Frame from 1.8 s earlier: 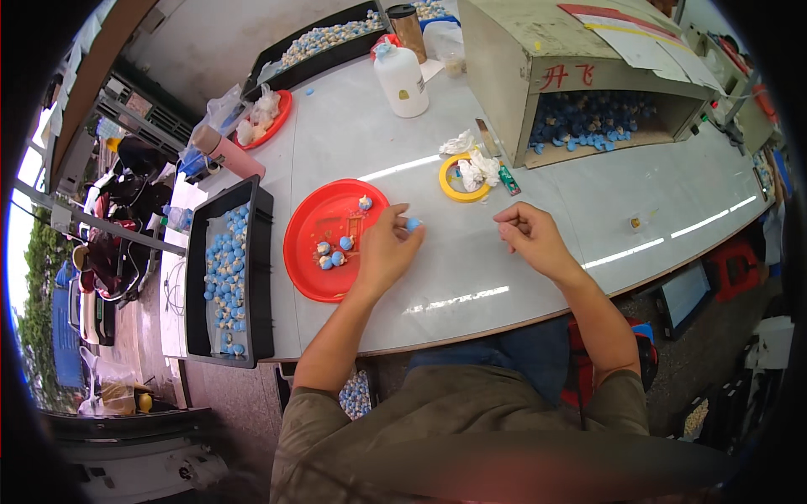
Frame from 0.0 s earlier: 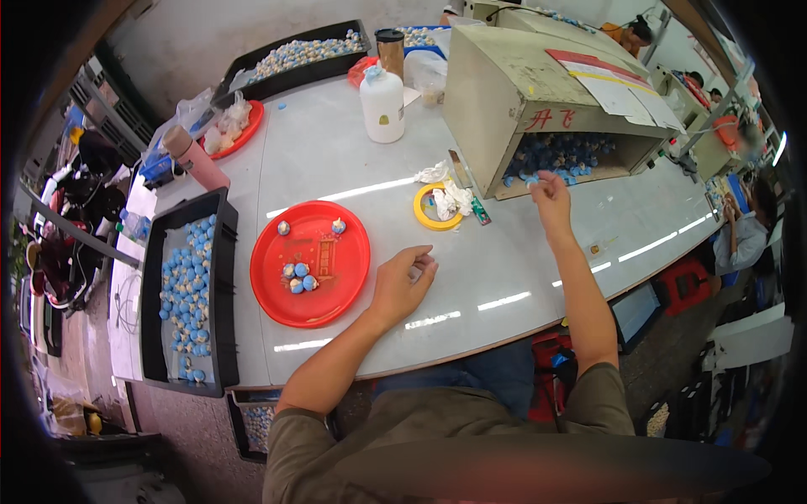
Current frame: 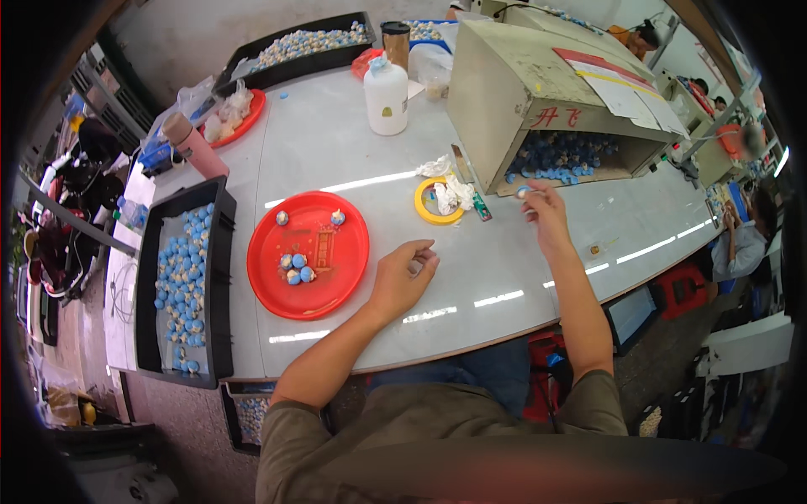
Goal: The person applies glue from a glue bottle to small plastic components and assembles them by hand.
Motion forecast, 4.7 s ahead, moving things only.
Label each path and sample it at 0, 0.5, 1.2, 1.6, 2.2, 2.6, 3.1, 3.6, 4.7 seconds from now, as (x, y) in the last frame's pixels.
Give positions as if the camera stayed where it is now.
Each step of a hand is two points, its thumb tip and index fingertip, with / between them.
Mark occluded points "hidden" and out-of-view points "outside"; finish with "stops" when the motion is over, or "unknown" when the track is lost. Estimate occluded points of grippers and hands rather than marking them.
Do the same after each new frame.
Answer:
blue and cream figurine head: (522, 193) (443, 258) (442, 276) (444, 283) (446, 287) (444, 285) (443, 284) (441, 282) (441, 276)
small translucent glue bottle: (594, 252) (594, 252) (589, 244) (491, 283) (485, 291) (483, 296) (482, 300) (480, 302) (487, 296)
left hand: (437, 264)/(430, 243) (446, 265)/(440, 247) (443, 275)/(446, 268) (447, 283)/(447, 276) (448, 289)/(450, 280) (447, 287)/(448, 279) (446, 284)/(446, 279) (443, 283)/(443, 276) (446, 286)/(438, 267)
right hand: (526, 193)/(524, 184) (468, 260)/(458, 255) (576, 241)/(586, 241) (482, 287)/(485, 269) (477, 295)/(479, 277) (474, 297)/(478, 283) (473, 300)/(478, 287) (472, 302)/(478, 287) (477, 297)/(481, 282)

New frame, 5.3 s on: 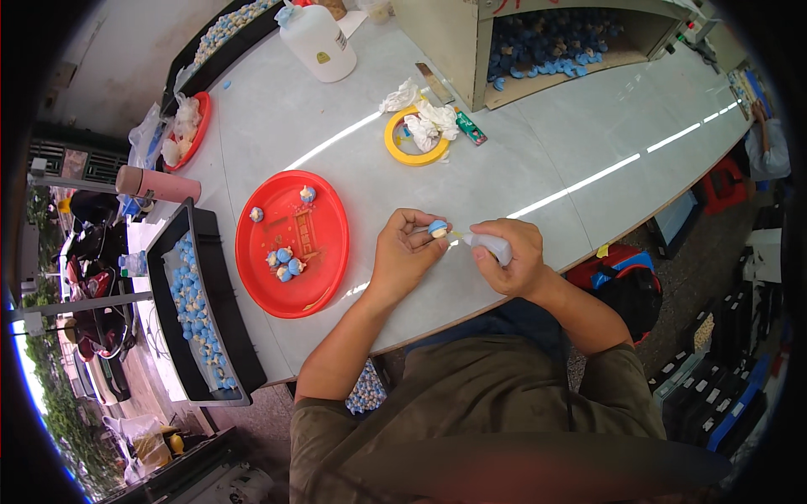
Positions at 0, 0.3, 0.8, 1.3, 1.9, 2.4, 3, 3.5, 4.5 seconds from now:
blue and cream figurine head: (438, 229) (436, 229) (437, 230) (426, 225) (431, 219) (429, 212) (418, 203) (423, 198) (430, 207)
small translucent glue bottle: (490, 246) (496, 246) (497, 247) (610, 165) (655, 166) (649, 159) stops
left hand: (446, 241)/(433, 219) (446, 240)/(433, 219) (443, 239)/(432, 219) (432, 230)/(427, 219) (434, 220)/(431, 214) (434, 217)/(429, 208) (424, 205)/(415, 196) (412, 199)/(417, 194) (421, 207)/(426, 200)
right hand: (478, 247)/(481, 229) (483, 247)/(485, 229) (483, 248)/(484, 230) (600, 168)/(609, 156) (646, 143)/(658, 139) (540, 77)/(536, 69) (436, 190)/(432, 192) (437, 194)/(429, 182) (443, 206)/(433, 193)

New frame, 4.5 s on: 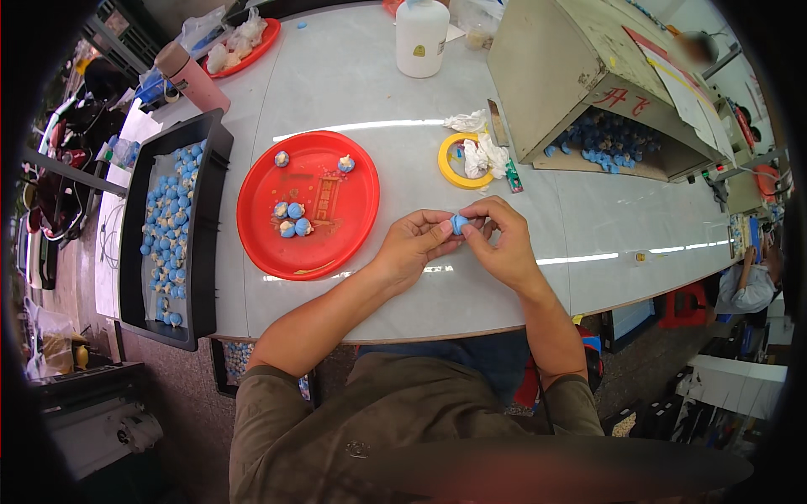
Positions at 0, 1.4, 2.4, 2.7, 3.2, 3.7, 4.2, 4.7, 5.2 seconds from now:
blue and cream figurine head: (458, 224) (453, 241) (451, 237) (446, 220) (454, 220) (450, 231) stops
left hand: (449, 221)/(453, 217) (450, 225)/(451, 236) (445, 222)/(449, 234) (443, 214)/(445, 217) (445, 217)/(447, 210) (448, 229)/(450, 224) stops
right hand: (470, 228)/(467, 213) (459, 219)/(468, 237) (458, 216)/(465, 235) (467, 211)/(464, 221) (464, 223)/(460, 217) (460, 231)/(459, 229) stops

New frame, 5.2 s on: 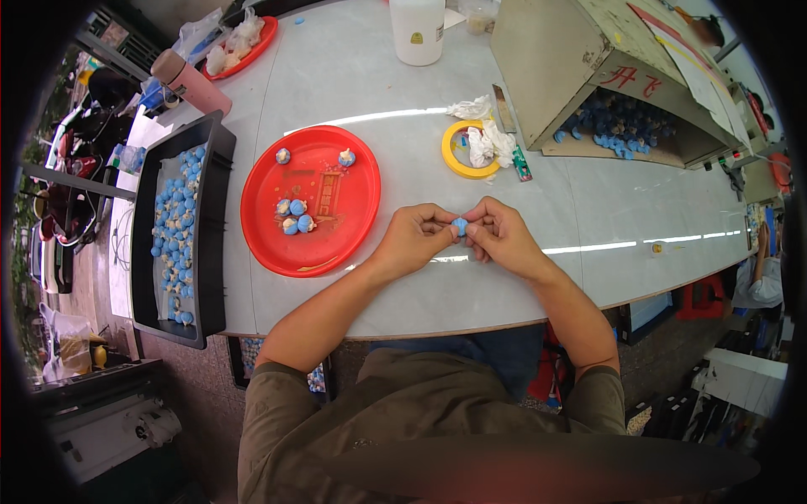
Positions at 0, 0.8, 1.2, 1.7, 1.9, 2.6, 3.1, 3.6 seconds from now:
blue and cream figurine head: (459, 227) (460, 227) (459, 223) (459, 224) (459, 226) (457, 220) (460, 219) (387, 185)
small blue plastic cap piece: (459, 226) (460, 226) (459, 222) (459, 223) (459, 225) (457, 219) (460, 217) (387, 185)
left hand: (457, 228)/(458, 222) (458, 230)/(459, 223) (456, 229)/(458, 218) (455, 227)/(457, 217) (455, 230)/(457, 220) (450, 211)/(451, 212) (455, 218)/(455, 212) (398, 196)/(392, 177)
right hand: (470, 227)/(468, 224) (470, 229)/(467, 224) (469, 227)/(466, 220) (468, 227)/(467, 219) (467, 229)/(467, 223) (467, 220)/(466, 221) (467, 220)/(469, 220) (538, 175)/(540, 168)

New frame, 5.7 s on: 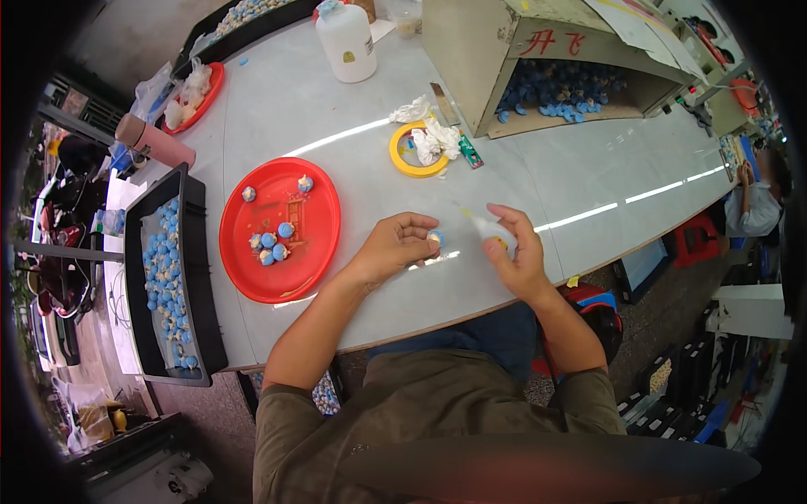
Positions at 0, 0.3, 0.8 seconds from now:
small translucent glue bottle: (496, 236) (486, 258) (478, 262)
right hand: (494, 233)/(500, 209) (476, 259)/(477, 239) (470, 260)/(473, 242)

